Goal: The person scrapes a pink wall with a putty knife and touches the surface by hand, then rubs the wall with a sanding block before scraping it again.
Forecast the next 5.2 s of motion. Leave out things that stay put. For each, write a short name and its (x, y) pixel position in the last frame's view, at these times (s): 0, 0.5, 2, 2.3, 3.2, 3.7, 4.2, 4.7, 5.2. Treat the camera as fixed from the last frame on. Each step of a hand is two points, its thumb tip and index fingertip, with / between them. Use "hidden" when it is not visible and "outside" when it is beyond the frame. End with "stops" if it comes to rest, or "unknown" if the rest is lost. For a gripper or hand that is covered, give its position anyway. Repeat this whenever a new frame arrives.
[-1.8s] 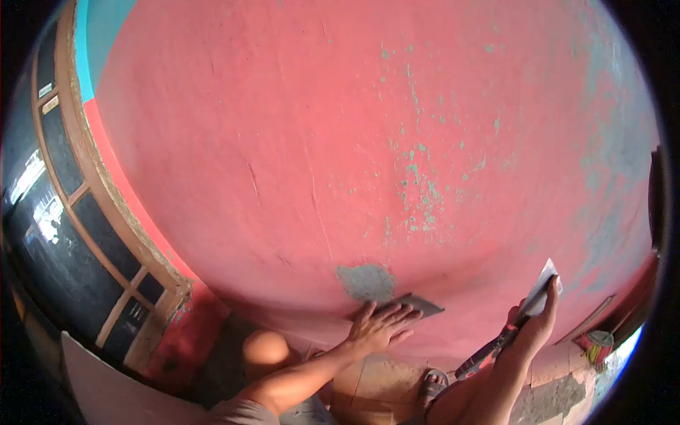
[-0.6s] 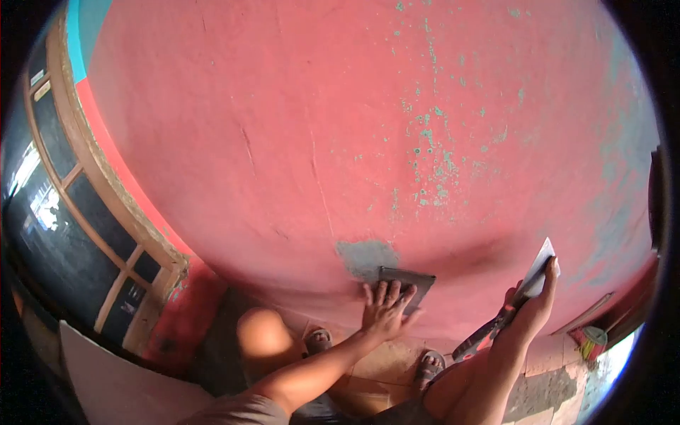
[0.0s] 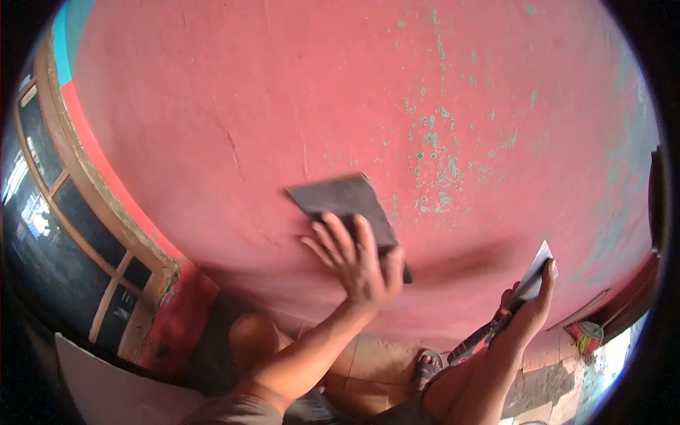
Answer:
putty knife with red and black handle: (513, 304) (515, 305) (487, 305) (416, 316) (408, 308) stops
dark gray sandpaper block: (351, 218) (400, 298) hidden hidden hidden hidden hidden hidden hidden
left hand: (409, 261)/(381, 229) (412, 327)/(407, 295) (264, 341)/(249, 337) (244, 264)/(242, 253) (401, 282)/(403, 296) (406, 277)/(409, 291) (399, 292)/(410, 300) (406, 290)/(410, 298) (406, 294)/(412, 295)
right hand: (552, 261)/(533, 272) (554, 264)/(535, 271) (520, 269)/(510, 264) (438, 277)/(433, 279) (421, 278)/(418, 281) (423, 277)/(423, 281) (420, 285)/(419, 289) (424, 284)/(424, 287) (424, 284)/(424, 289)

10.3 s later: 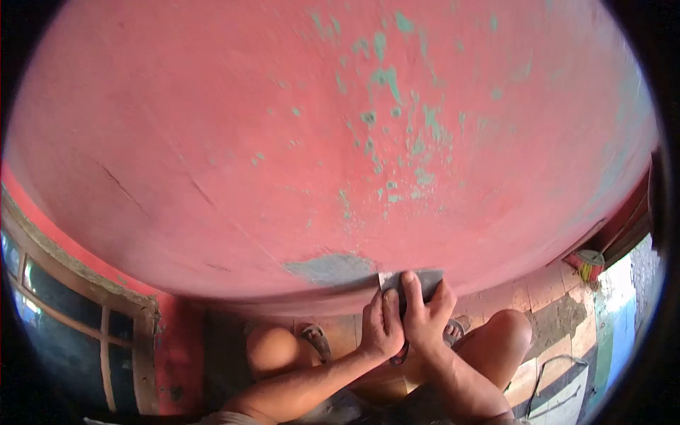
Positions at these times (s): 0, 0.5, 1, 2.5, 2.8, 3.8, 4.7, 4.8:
putty knife with red and black handle: (403, 306) (405, 308) (403, 308) (400, 308) (399, 310) (399, 292) (399, 308) (397, 312)
left hand: (394, 298)/(397, 294) (394, 293)/(402, 291) (393, 293)/(397, 299) (390, 292)/(395, 295) (389, 292)/(394, 288) (390, 297)/(392, 272) (386, 286)/(396, 292) (385, 290)/(397, 293)

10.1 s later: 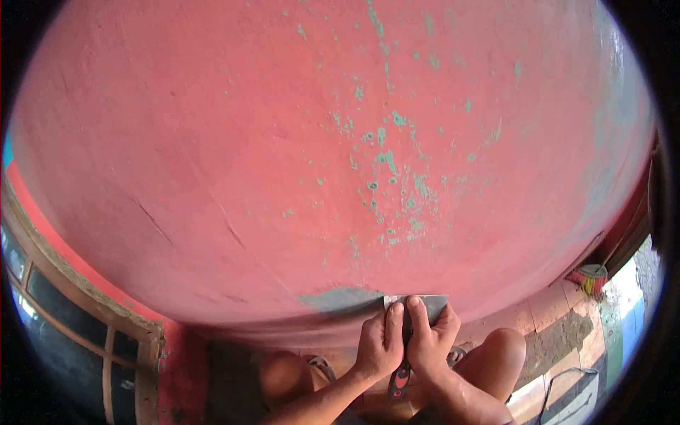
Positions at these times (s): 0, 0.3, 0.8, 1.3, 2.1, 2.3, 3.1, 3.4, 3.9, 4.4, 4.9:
putty knife with red and black handle: (407, 331) (405, 328) (404, 333) (406, 332) (407, 331) (409, 328) (403, 318) (401, 323) (403, 324) (391, 328) (398, 329)
left hand: (397, 305)/(404, 313) (396, 301)/(403, 305) (393, 305)/(401, 312) (395, 308)/(403, 309) (397, 307)/(403, 314) (397, 305)/(405, 310) (391, 295)/(400, 300) (389, 303)/(398, 306) (388, 298)/(399, 307) (377, 304)/(389, 311) (386, 306)/(397, 312)
right hand: (415, 297)/(415, 301) (417, 287)/(415, 296) (411, 297)/(412, 300) (417, 298)/(416, 305) (416, 297)/(414, 302) (417, 300)/(416, 303) (413, 290)/(413, 294) (409, 288)/(407, 294) (412, 288)/(408, 291) (398, 294)/(396, 298) (405, 295)/(405, 297)

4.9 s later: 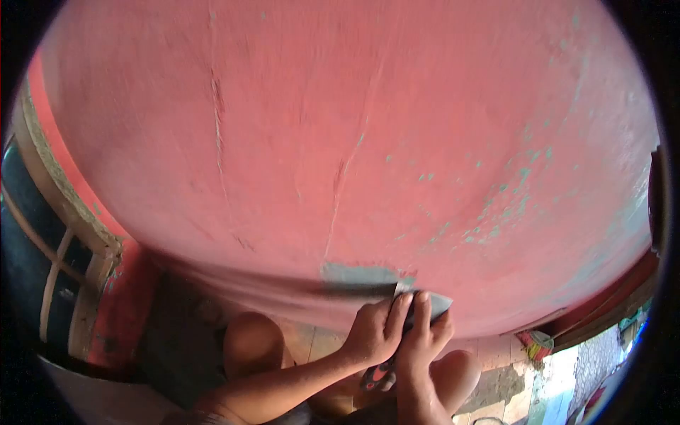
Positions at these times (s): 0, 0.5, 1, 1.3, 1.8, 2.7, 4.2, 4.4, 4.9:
putty knife with red and black handle: (407, 325) (408, 320) (408, 327) (405, 325) (404, 323) (482, 346) (464, 342) (464, 344) (415, 336)
left hand: (405, 299)/(407, 308) (403, 291)/(405, 300) (405, 298)/(402, 310) (403, 302)/(401, 312) (404, 296)/(401, 306) (370, 343)/(399, 322) (377, 327)/(391, 298) (375, 376)/(386, 353) (391, 321)/(392, 325)
right hand: (426, 294)/(421, 296) (426, 288)/(423, 292) (431, 296)/(425, 300) (426, 300)/(421, 305) (423, 295)/(419, 298) (518, 316)/(507, 312) (499, 316)/(487, 311) (493, 312)/(484, 309) (434, 304)/(426, 302)

